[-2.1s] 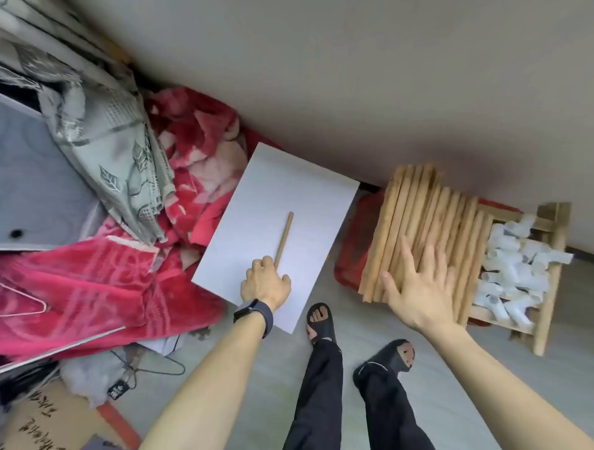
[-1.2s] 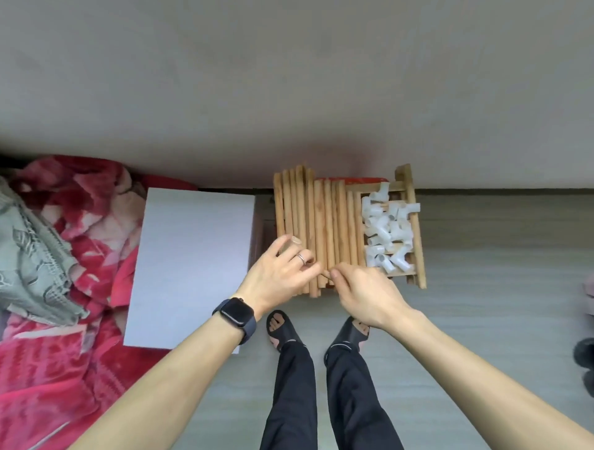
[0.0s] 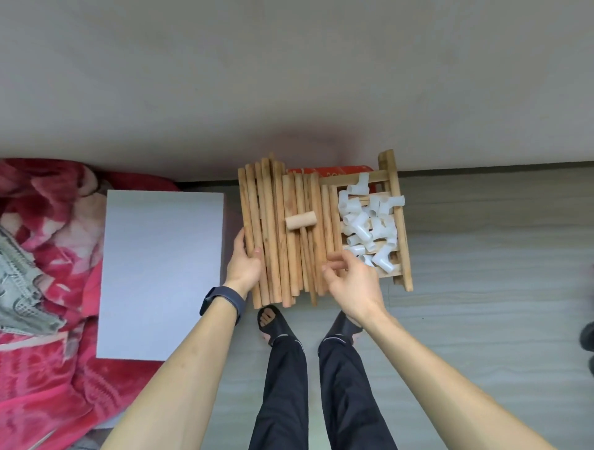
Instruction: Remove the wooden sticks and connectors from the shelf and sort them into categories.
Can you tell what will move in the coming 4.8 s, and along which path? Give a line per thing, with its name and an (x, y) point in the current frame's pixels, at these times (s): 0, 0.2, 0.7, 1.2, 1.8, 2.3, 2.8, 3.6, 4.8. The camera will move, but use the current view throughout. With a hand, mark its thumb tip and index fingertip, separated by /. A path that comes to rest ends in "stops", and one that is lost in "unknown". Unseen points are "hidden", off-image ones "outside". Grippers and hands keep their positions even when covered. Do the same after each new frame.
small wooden mallet: (305, 246) (305, 246) (304, 247) (304, 261) (406, 383) outside outside outside outside
stack of slatted wooden shelves: (327, 230) (326, 230) (326, 230) (325, 243) (436, 343) outside outside outside outside
bundle of long wooden sticks: (265, 232) (265, 232) (263, 233) (262, 245) (331, 322) outside outside outside outside
bundle of short wooden sticks: (317, 237) (317, 237) (322, 238) (323, 253) (446, 378) outside outside outside outside
handful of white plastic connectors: (356, 227) (356, 227) (356, 229) (358, 244) (531, 396) outside outside outside outside
handful of white plastic connectors: (383, 218) (383, 218) (383, 218) (386, 236) (591, 394) outside outside outside outside
single white plastic connector: (360, 186) (360, 186) (360, 187) (365, 203) (582, 316) outside outside outside outside
left hand: (258, 247)/(244, 228) (255, 237)/(245, 226) (246, 229)/(254, 229) (247, 242)/(260, 243) (307, 316)/(329, 318) outside outside outside (453, 441)/(443, 437)
right hand: (326, 265)/(326, 259) (398, 240)/(396, 240) (405, 216)/(388, 220) (404, 239)/(391, 243) outside outside outside outside outside

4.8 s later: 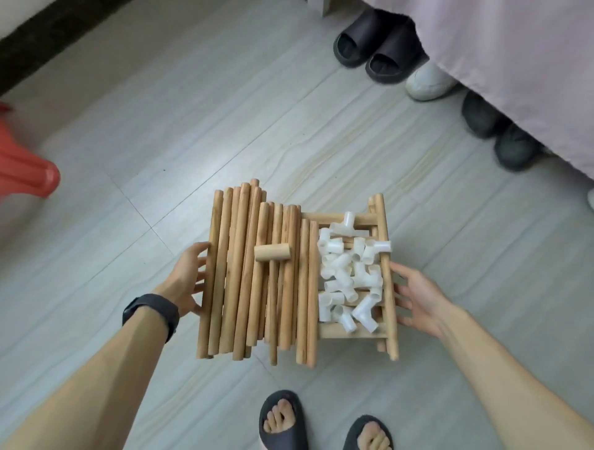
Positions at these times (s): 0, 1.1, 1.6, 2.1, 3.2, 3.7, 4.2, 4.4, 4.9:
small wooden mallet: (273, 285) (275, 320) (275, 320) (275, 320) (403, 375) (459, 424) outside stops
stack of slatted wooden shelves: (302, 276) (301, 294) stops
bundle of long wooden sticks: (229, 271) (240, 301) stops
bundle of short wooden sticks: (295, 283) (293, 306) stops
handful of white plastic connectors: (336, 274) (325, 299) stops
handful of white plastic connectors: (368, 264) (352, 295) stops
single white plastic connector: (346, 226) (331, 263) stops
left hand: (207, 248)/(218, 262) (233, 307)/(227, 300) (230, 364)/(224, 353) (248, 362)/(250, 330) (295, 346)/(294, 310) (282, 349)/(288, 328) (217, 349)/(213, 342) (228, 333)/(219, 316) (266, 319)/(240, 299)
right hand: (382, 265)/(371, 280) (375, 310)/(378, 331) (285, 367)/(296, 360) (271, 336)/(283, 325) (394, 346)/(396, 353) (436, 395)/(450, 385) (271, 341)/(285, 313) (270, 321)/(287, 297) (274, 323)/(278, 305)

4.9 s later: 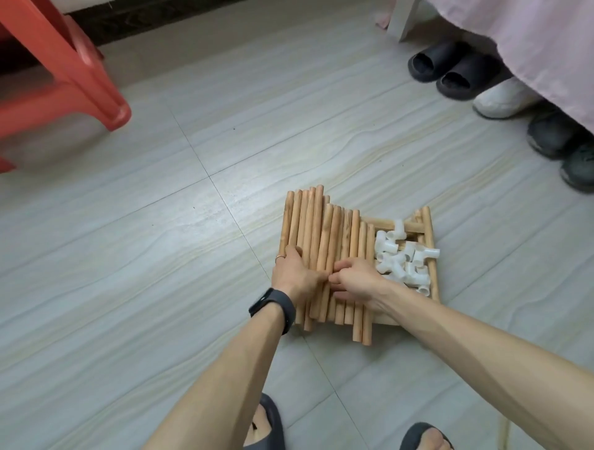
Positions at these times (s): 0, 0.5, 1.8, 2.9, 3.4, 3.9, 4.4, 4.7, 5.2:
small bunch of wooden sticks: (321, 262) (324, 267) (107, 374) stops
bundle of long wooden sticks: (299, 251) (299, 251) (299, 251) (299, 251) (299, 258) (298, 257) (301, 252) (315, 256) (317, 258)
bundle of short wooden sticks: (353, 269) (353, 269) (353, 269) (353, 269) (343, 272) (336, 269) (356, 275) (365, 276) (359, 282)
left hand: (328, 270)/(298, 251) (321, 275)/(310, 265) (76, 439)/(74, 382) (301, 276)/(279, 247) (307, 269)/(279, 251) (300, 265)/(290, 242) (333, 269)/(299, 247) (342, 271)/(297, 249) (332, 265)/(295, 239)
right hand: (332, 281)/(334, 267) (319, 278)/(337, 264) (161, 418)/(165, 373) (353, 283)/(372, 266) (330, 268)/(351, 266) (321, 265)/(333, 266) (340, 273)/(349, 270) (347, 274)/(357, 272) (340, 280)/(351, 273)

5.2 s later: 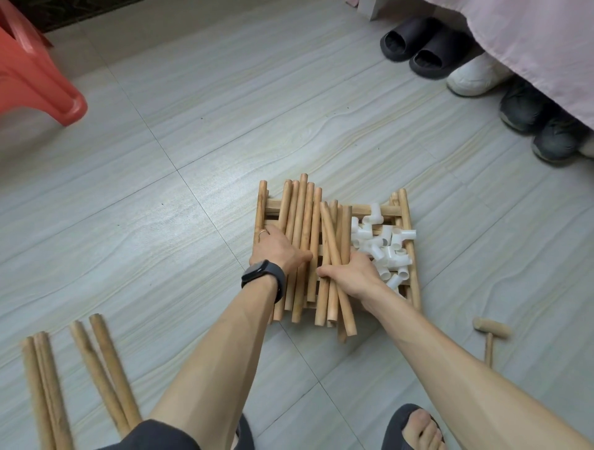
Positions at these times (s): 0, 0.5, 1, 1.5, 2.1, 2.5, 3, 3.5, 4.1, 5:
bundle of long wooden sticks: (293, 249) (267, 245) (7, 421) (4, 441) (4, 447) stops
bundle of short wooden sticks: (334, 271) (330, 260) (197, 333) (130, 373) (97, 368) stops
single wooden stick: (315, 246) (315, 246) (315, 246) (315, 246) (315, 246) (316, 241) (229, 253) (137, 370) (229, 301) (229, 301)
handful of white plastic connectors: (371, 247) (371, 247) (371, 247) (371, 247) (371, 247) (371, 247) (371, 247) (371, 247) (371, 247) (358, 237)
handful of white plastic connectors: (396, 248) (396, 248) (396, 248) (396, 248) (396, 248) (396, 248) (396, 248) (396, 248) (396, 248) (383, 250)
left hand: (309, 254)/(270, 231) (281, 245)/(271, 239) (40, 402)/(13, 406) (56, 404)/outside (122, 381)/(93, 354) (147, 376)/(106, 350) (209, 288)/(205, 281) (140, 372)/(119, 367) (256, 245)/(250, 223) (351, 256)/(362, 247)
right hand: (316, 270)/(328, 262) (311, 260)/(326, 255) (174, 343)/(189, 338) (127, 377)/(153, 358) (158, 382)/(145, 351) (291, 268)/(309, 253) (245, 300)/(248, 293) (237, 316)/(241, 307) (371, 275)/(401, 234) (379, 273)/(375, 245)

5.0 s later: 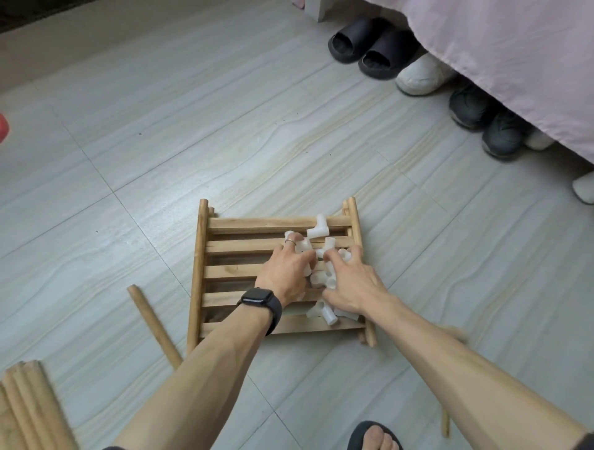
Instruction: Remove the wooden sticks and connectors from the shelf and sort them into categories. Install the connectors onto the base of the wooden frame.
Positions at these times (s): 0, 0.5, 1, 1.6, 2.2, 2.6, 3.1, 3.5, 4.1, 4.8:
single wooden stick: (158, 332) (158, 332) (158, 332) (158, 332) (159, 343) (60, 414) stops
handful of white plastic connectors: (301, 255) (220, 301) outside outside stops
handful of white plastic connectors: (336, 263) (332, 264) outside outside stops
handful of white plastic connectors: (320, 308) (320, 308) (320, 308) (320, 308) (320, 308) (320, 308) (320, 308) (316, 296) (319, 289) (307, 270)
pair of white plastic connectors: hidden (336, 309) (336, 309) (336, 309) (336, 309) (336, 309) (337, 309) (348, 302) (330, 245) (346, 218)
left hand: (300, 273)/(311, 263) (240, 285)/(254, 274) outside outside outside/(44, 429) (84, 442)/(45, 427) (195, 279)/(189, 242) (317, 330)/(321, 270) (320, 299)/(315, 270) (309, 265)/(300, 236)
right hand: (330, 289)/(325, 258) (319, 282)/(317, 257) outside outside (163, 404)/(177, 387) (102, 449)/(112, 429) (309, 300)/(326, 271) (341, 311)/(340, 294) (317, 245)/(334, 242) (340, 214)/(352, 217)

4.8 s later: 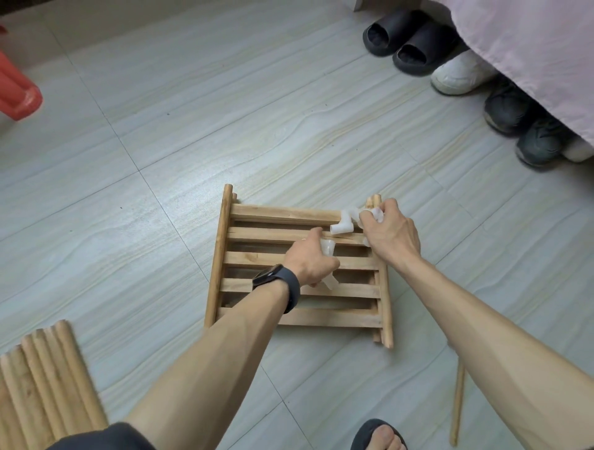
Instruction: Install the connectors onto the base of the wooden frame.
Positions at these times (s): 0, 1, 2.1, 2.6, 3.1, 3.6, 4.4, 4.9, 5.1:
stack of slatted wooden shelves: (302, 263) (302, 263) (302, 263) (306, 263) (310, 261) (294, 274) (289, 283) stops
handful of white plastic connectors: (328, 264) (144, 262) outside outside outside outside outside hidden hidden
pair of white plastic connectors: (371, 216) (322, 233) outside outside outside outside outside hidden hidden
single white plastic connector: (343, 223) (343, 223) (343, 223) (343, 223) (291, 235) (233, 248) (80, 423) (239, 265) (262, 258)
left hand: (331, 260)/(322, 230) (170, 261)/(164, 241) outside (90, 428)/(100, 406) (222, 286)/(218, 284) (202, 315)/(207, 316) (43, 427)/(71, 425) (211, 244)/(218, 263) (238, 240)/(246, 257)
right hand: (367, 211)/(377, 216) (318, 238)/(325, 229) outside (177, 301)/(175, 306) (269, 221)/(275, 213) (216, 244)/(225, 234) outside/(85, 402) (225, 262)/(220, 257) (253, 253)/(250, 247)

